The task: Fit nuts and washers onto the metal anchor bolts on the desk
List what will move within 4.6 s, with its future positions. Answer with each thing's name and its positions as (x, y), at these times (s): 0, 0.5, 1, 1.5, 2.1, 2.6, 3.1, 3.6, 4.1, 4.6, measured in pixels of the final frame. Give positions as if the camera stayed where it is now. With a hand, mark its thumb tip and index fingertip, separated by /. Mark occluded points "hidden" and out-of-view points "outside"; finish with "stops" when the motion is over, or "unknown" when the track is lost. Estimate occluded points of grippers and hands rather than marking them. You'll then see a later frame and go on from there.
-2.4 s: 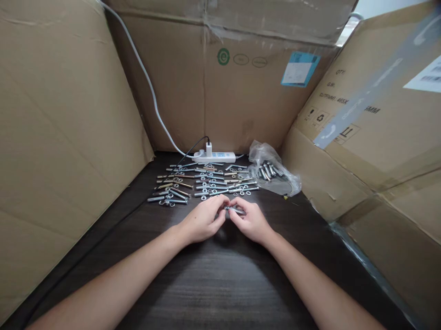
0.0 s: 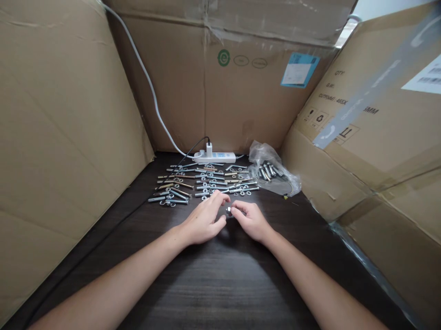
silver anchor bolt with nut: (234, 211) (233, 213) (234, 213) (233, 213) (233, 212) (230, 207) (270, 176) (263, 174) hidden hidden
left hand: (225, 214)/(231, 206) (226, 213)/(229, 210) (230, 214)/(229, 215) (232, 216)/(229, 218) (233, 216)/(229, 219) (226, 210)/(226, 208) (222, 206)/(222, 208) (225, 209)/(219, 217) (219, 206)/(218, 212) (195, 195)/(198, 194)
right hand: (232, 210)/(232, 219) (233, 206)/(239, 219) (234, 204)/(234, 216) (234, 205)/(233, 213) (233, 205)/(234, 215) (233, 208)/(232, 211) (263, 179)/(263, 179) (266, 171)/(266, 171) (254, 193)/(250, 193) (232, 193)/(227, 191)

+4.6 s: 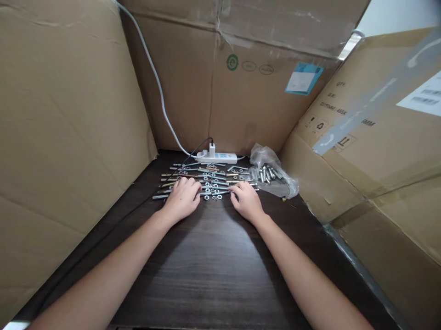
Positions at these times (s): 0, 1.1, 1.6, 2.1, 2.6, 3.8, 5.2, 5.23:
silver threaded bolt: (222, 192) (226, 208) (229, 205) (226, 201) (225, 205) (226, 207) (230, 208) (230, 208)
silver anchor sleeve: (205, 193) (212, 206) (214, 205) (212, 199) (217, 206) (224, 207) (229, 207) (229, 207)
left hand: (198, 194)/(201, 192) (205, 208)/(206, 208) (207, 204)/(208, 205) (212, 202)/(214, 201) (218, 208)/(220, 207) (220, 210)/(220, 210) (223, 212)/(223, 212) (223, 213)/(223, 212)
right hand: (234, 193)/(229, 191) (236, 208)/(234, 208) (238, 204)/(236, 204) (237, 204)/(234, 203) (233, 208)/(229, 207) (232, 208)/(228, 210) (236, 203)/(238, 213) (237, 203)/(239, 213)

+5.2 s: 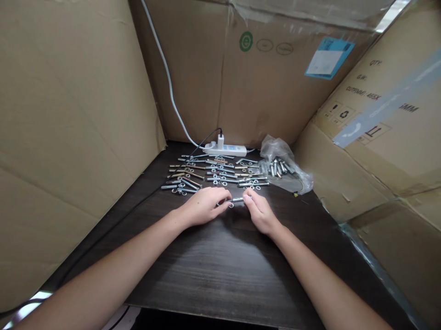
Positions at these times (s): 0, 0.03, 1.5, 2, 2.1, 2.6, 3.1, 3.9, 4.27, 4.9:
flat silver washer: (231, 205) (231, 205) (231, 205) (231, 205) (231, 205) (229, 208) (229, 203) (228, 196) (228, 195) (232, 197)
left hand: (230, 204)/(231, 204) (231, 205)/(231, 204) (232, 209)/(231, 208) (225, 206)/(229, 204) (223, 207)/(229, 204) (228, 210)/(231, 208) (230, 203)/(229, 205) (227, 196)/(228, 199) (226, 197)/(227, 199) (230, 201)/(231, 200)
right hand: (245, 196)/(246, 206) (245, 196)/(247, 206) (237, 204)/(238, 204) (246, 196)/(246, 199) (246, 197)/(245, 200) (247, 196)/(246, 200) (245, 199)/(243, 201) (245, 196)/(243, 197) (244, 197)/(238, 196) (242, 197)/(238, 196)

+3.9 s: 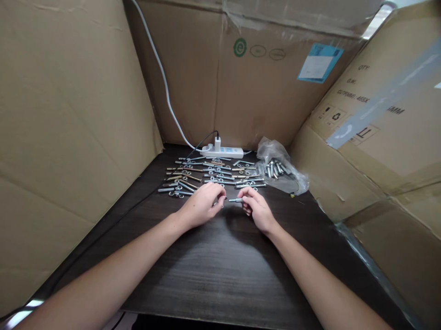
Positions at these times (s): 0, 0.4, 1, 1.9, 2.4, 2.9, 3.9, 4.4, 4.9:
flat silver washer: (225, 198) (225, 197) (229, 199) (232, 202) (231, 203) (233, 202) stops
small spring washer: hidden hidden hidden (222, 207) (223, 204) (229, 201) (232, 200) stops
silver hex nut: hidden hidden (216, 205) (216, 205) (216, 205) (216, 205) (216, 205) (216, 205) (222, 198)
left hand: (224, 198)/(225, 201) (223, 199)/(224, 201) (227, 204)/(228, 202) (221, 208)/(223, 206) (223, 204)/(223, 205) (226, 201)/(228, 203) (227, 208)/(234, 203) (216, 209)/(218, 205) (221, 203)/(225, 201)
right hand: (242, 198)/(240, 199) (241, 199)/(235, 198) (239, 199)/(235, 198) (233, 205)/(232, 203) (233, 205)/(230, 204) (233, 204)/(232, 203) (230, 206)/(229, 206) (235, 203)/(235, 202) (234, 204)/(234, 203)

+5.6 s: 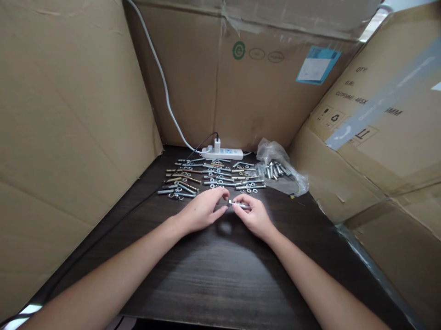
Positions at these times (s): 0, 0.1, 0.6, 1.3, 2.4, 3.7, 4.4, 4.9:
right hand: (233, 206)/(234, 207) (232, 207)/(234, 208) (232, 207)/(233, 208) (235, 203)/(235, 205) (237, 202)/(236, 205) (237, 201)/(236, 204) (237, 202)/(235, 206) (240, 198)/(241, 205)

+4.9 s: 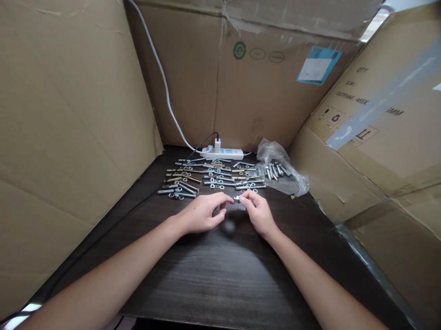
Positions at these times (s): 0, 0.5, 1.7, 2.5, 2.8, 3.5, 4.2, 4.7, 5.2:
silver threaded bolt: (240, 200) (239, 204) (236, 208) (233, 207) (234, 206) (232, 208) (232, 208) (238, 195) hidden
silver anchor sleeve: hidden hidden (240, 208) hidden hidden hidden hidden (242, 196) hidden
silver hex nut: (237, 199) (236, 204) (230, 208) (229, 206) (230, 204) (230, 208) (230, 207) (233, 194) hidden
left hand: (224, 212)/(234, 205) (224, 214)/(237, 202) (229, 210)/(229, 209) (229, 210)/(231, 208) (228, 208)/(230, 207) (229, 211)/(229, 210) (229, 210)/(231, 208) (223, 203)/(225, 199) (220, 204)/(223, 205)
right hand: (241, 198)/(241, 205) (241, 196)/(236, 203) (235, 207)/(234, 211) (235, 203)/(235, 212) (236, 202)/(235, 211) (236, 203)/(235, 212) (235, 204)/(239, 215) (243, 197)/(241, 200) unknown

